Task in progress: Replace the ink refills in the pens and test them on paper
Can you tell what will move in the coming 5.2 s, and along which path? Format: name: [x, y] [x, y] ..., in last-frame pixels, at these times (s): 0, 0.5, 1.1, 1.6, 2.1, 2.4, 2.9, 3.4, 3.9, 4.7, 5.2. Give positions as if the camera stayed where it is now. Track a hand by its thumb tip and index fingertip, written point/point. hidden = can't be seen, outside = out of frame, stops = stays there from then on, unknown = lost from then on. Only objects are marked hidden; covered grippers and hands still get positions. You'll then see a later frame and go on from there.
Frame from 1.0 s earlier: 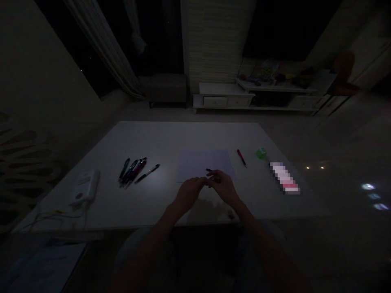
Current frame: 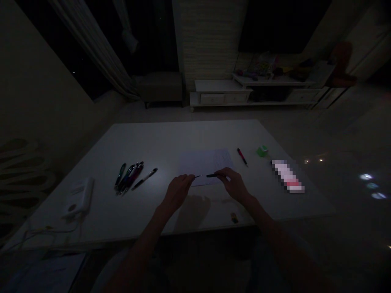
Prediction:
red pen: [189, 177] [193, 176] [201, 182] [205, 186] [205, 191] [205, 191] [204, 192] [203, 192] [203, 193] [216, 183] [226, 175]
black pen grip section: [212, 175] [210, 173] [208, 181] [210, 184] [209, 190] [208, 191] [207, 192] [206, 192] [205, 192] [213, 188] [219, 186]
left hand: [193, 181]/[194, 180] [195, 180]/[197, 178] [201, 186]/[202, 181] [204, 190]/[205, 186] [203, 194]/[204, 192] [203, 196]/[203, 194] [202, 197]/[203, 195] [200, 197]/[200, 196] [200, 197]/[200, 196] [198, 187]/[200, 182] [203, 203]/[208, 191]
right hand: [219, 177]/[215, 175] [218, 175]/[214, 173] [213, 183]/[211, 179] [213, 184]/[212, 185] [210, 186]/[214, 196] [210, 190]/[214, 198] [210, 191]/[214, 200] [208, 188]/[211, 199] [206, 189]/[210, 199] [213, 186]/[210, 187] [232, 160]/[224, 173]

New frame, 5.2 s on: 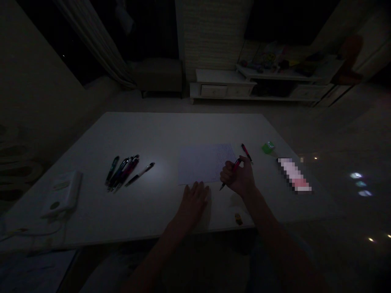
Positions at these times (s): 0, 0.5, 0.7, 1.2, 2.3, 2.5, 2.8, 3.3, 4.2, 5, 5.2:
red pen: [232, 173] [230, 166] [227, 165] [223, 169] [229, 169] [237, 158] [257, 151] [247, 152] [240, 152] stops
black pen grip section: [224, 185] [223, 179] [222, 179] [214, 172] [221, 177] hidden hidden hidden hidden hidden hidden
red pen: [129, 170] [129, 170] [129, 170] [129, 170] [129, 170] [129, 170] [129, 170] [129, 170] [129, 170] [139, 173] [141, 171]
left hand: [203, 201]/[209, 189] [203, 202]/[209, 191] [203, 202]/[209, 191] [203, 202]/[209, 191] [202, 202]/[208, 190] [202, 201]/[208, 190] [201, 201]/[208, 190] [196, 199]/[201, 187] [127, 176]/[126, 175] [139, 171]/[136, 176] [138, 172]/[138, 173]
right hand: [240, 157]/[229, 171] [245, 155]/[231, 164] [239, 154]/[229, 164] [215, 168]/[212, 172] [222, 169]/[218, 171] [233, 161]/[234, 153] [253, 155]/[258, 146] [249, 157]/[251, 153] [241, 155]/[245, 154] [242, 151]/[242, 152] [240, 151]/[240, 151]

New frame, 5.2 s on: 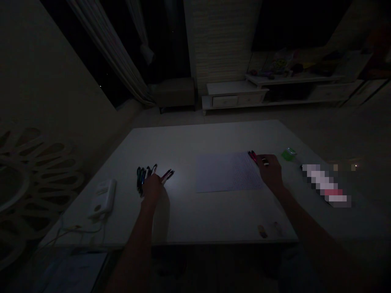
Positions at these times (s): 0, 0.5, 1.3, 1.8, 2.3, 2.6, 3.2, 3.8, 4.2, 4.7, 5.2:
red pen: [163, 178] [205, 171] [222, 182] [220, 183] [221, 185] [220, 184] [220, 185] stops
black pen grip section: hidden [215, 177] [226, 181] [223, 183] [224, 186] stops
left hand: [161, 179]/[160, 180] [207, 172]/[206, 172] [221, 185]/[223, 184] [217, 186]/[218, 185] [217, 187]/[219, 187] [218, 188]/[219, 187] [217, 187]/[218, 187] [217, 188]/[219, 188] stops
right hand: [258, 157]/[258, 157] [221, 172]/[217, 187] [231, 178]/[233, 190] [228, 182]/[227, 188] [227, 184]/[226, 188] [228, 184]/[227, 186] [229, 182]/[229, 185] [228, 186]/[227, 186] [228, 186]/[226, 188] [227, 187]/[225, 184] [228, 185]/[226, 188]

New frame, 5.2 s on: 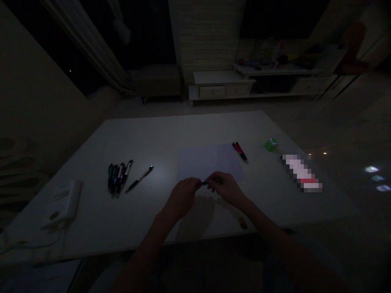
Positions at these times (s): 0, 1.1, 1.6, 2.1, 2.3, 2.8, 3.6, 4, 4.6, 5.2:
red pen: [200, 184] [195, 182] [187, 184] [194, 193] [196, 195] [196, 197] [201, 198] [207, 200] [204, 203] [191, 194]
black pen grip section: [206, 182] [209, 179] [221, 176] [213, 187] stops
thin ink refill: hidden hidden [199, 181] [206, 192] [207, 194] [209, 196] [217, 193] [219, 193] stops
left hand: [198, 185]/[200, 186] [199, 185]/[202, 180] [192, 185]/[194, 185] [199, 196]/[200, 198] [201, 197]/[201, 201] [200, 200]/[201, 204] [210, 207]/[212, 204] [209, 201]/[212, 196] [192, 203]/[194, 197] [198, 193]/[198, 191]
right hand: [208, 181]/[207, 183] [210, 181]/[209, 179] [221, 180]/[221, 177] [212, 192]/[211, 189] [211, 195]/[211, 195] [219, 194]/[217, 191] [226, 194]/[225, 191] [236, 186]/[235, 184] [244, 189]/[244, 188] [224, 188]/[224, 189]

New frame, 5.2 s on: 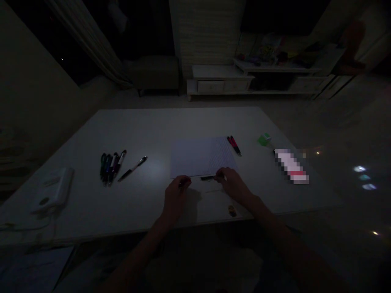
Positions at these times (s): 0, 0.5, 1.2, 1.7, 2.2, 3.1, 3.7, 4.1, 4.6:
red pen: [183, 184] [193, 189] [189, 190] [185, 190] [186, 191] [185, 192] [183, 190] stops
thin ink refill: [211, 181] [204, 186] [201, 185] [196, 187] [197, 187] [197, 188] [194, 186] stops
left hand: [189, 183]/[190, 181] [198, 189]/[199, 187] [193, 191]/[195, 189] [189, 192]/[191, 189] [190, 192]/[192, 191] [188, 193]/[191, 191] [187, 190]/[189, 189] stops
right hand: [216, 179]/[216, 180] [209, 187]/[208, 187] [208, 188]/[206, 182] [210, 183]/[209, 183] [204, 187]/[201, 186] [210, 179]/[209, 177] [210, 185]/[208, 183] [212, 184]/[211, 182] [213, 183]/[211, 181]

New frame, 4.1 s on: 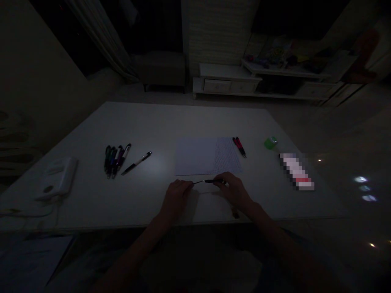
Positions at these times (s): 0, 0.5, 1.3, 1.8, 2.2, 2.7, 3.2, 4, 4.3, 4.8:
red pen: [187, 186] [189, 186] [197, 191] [199, 188] [199, 186] [200, 188] [199, 188] [203, 188] stops
black pen grip section: [211, 181] [213, 181] [205, 191] [204, 187] stops
left hand: [192, 187]/[193, 185] [193, 187]/[195, 185] [200, 193]/[202, 190] [199, 192]/[201, 187] [198, 191]/[200, 185] [198, 191]/[201, 186] [198, 193]/[201, 188] [201, 194]/[204, 187] stops
right hand: [216, 184]/[215, 182] [217, 183]/[216, 181] [207, 186]/[207, 192] [207, 184]/[211, 195] [208, 182]/[212, 195] [208, 186]/[208, 191] [208, 185]/[210, 194] [210, 184]/[214, 194] stops

